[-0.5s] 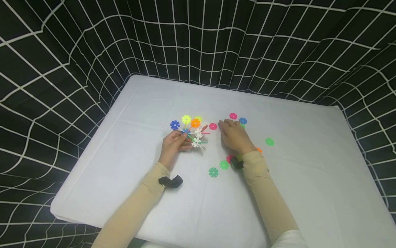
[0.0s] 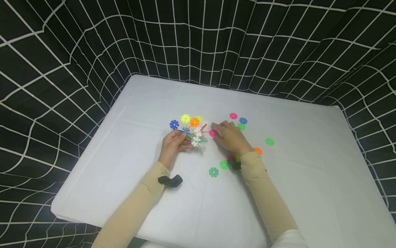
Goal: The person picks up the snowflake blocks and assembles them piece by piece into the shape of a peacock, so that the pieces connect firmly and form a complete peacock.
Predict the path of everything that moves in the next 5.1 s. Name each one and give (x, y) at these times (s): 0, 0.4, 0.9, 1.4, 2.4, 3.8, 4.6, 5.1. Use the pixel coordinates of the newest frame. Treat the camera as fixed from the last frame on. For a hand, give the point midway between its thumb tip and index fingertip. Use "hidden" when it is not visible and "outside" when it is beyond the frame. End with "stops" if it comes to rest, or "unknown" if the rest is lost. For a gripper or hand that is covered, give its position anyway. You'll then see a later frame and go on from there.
multicolored snowflake block assembly: (190, 131) (186, 128) (187, 128) (185, 128) (188, 131) (197, 141) stops
pink snowflake disc: (213, 133) (208, 131) (203, 129) (199, 125) (202, 128) (209, 149) stops
light green snowflake disc: hidden hidden hidden hidden hidden (222, 134) (213, 132) (212, 135)
right hand: (218, 133) (212, 133) (209, 131) (207, 131) (214, 134) (224, 137) (216, 136) (215, 138)

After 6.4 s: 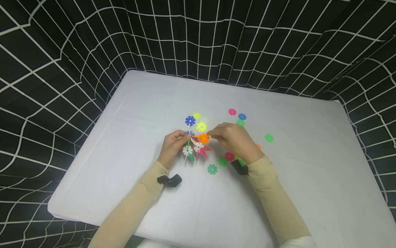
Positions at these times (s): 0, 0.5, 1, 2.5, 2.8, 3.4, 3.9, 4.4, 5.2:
pink snowflake disc: (207, 149) (205, 140) hidden (206, 139) (206, 139) (207, 140) (207, 140) (205, 140) (202, 143)
right hand: (215, 136) (208, 126) (206, 124) (212, 121) (212, 121) (211, 121) (210, 122) (210, 124) (209, 128)

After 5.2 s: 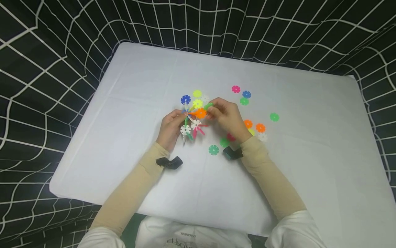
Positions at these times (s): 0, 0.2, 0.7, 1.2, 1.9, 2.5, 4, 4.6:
light green snowflake disc: (209, 106) (208, 111) (208, 110) (214, 115) (208, 112) (207, 111) (205, 104) (206, 106)
light green snowflake disc: (244, 101) (244, 101) (244, 101) (244, 101) (244, 101) (244, 101) (222, 107) (209, 111)
right hand: (211, 110) (210, 114) (206, 113) (210, 118) (213, 115) (210, 114) (228, 112) (212, 115)

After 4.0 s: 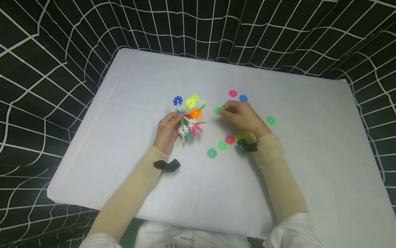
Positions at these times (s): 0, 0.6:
light green snowflake disc: (219, 110) (206, 114)
right hand: (225, 115) (210, 118)

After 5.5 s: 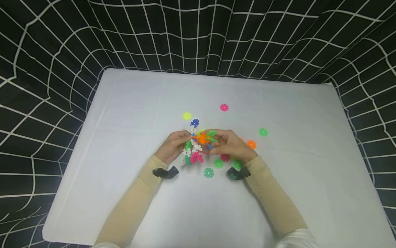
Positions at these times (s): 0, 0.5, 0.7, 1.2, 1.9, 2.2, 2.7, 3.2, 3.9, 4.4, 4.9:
light green snowflake disc: (212, 134) (212, 133) (212, 132) (211, 130) (210, 129) (209, 128) (207, 131) stops
light green snowflake disc: (213, 140) (214, 138) (214, 137) (212, 136) (212, 135) (212, 134) (209, 137) (207, 136) (208, 134) stops

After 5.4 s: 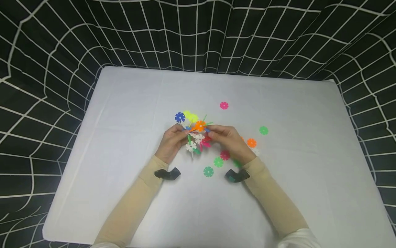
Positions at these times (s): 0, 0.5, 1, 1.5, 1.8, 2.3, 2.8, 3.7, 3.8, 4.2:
multicolored snowflake block assembly: (193, 132) (194, 135) (197, 139) (193, 135) (191, 134) (192, 135) (192, 136) (191, 134) (190, 134) (194, 137)
light green snowflake disc: (205, 118) (205, 122) (208, 125) (206, 122) (203, 121) (205, 123) (205, 124) (204, 124) (204, 123) (206, 128)
light green snowflake disc: (209, 123) (210, 126) (211, 130) (209, 126) (207, 125) (209, 128) (209, 130) (208, 129) (207, 128) (209, 134)
blue snowflake disc: (208, 130) (207, 134) (206, 132) (205, 131) (204, 130) (203, 133) (204, 135) (221, 177) stops
right hand: (210, 132) (211, 136) (212, 138) (210, 135) (210, 136) (210, 138) (209, 139) (212, 137) (214, 137) (219, 123)

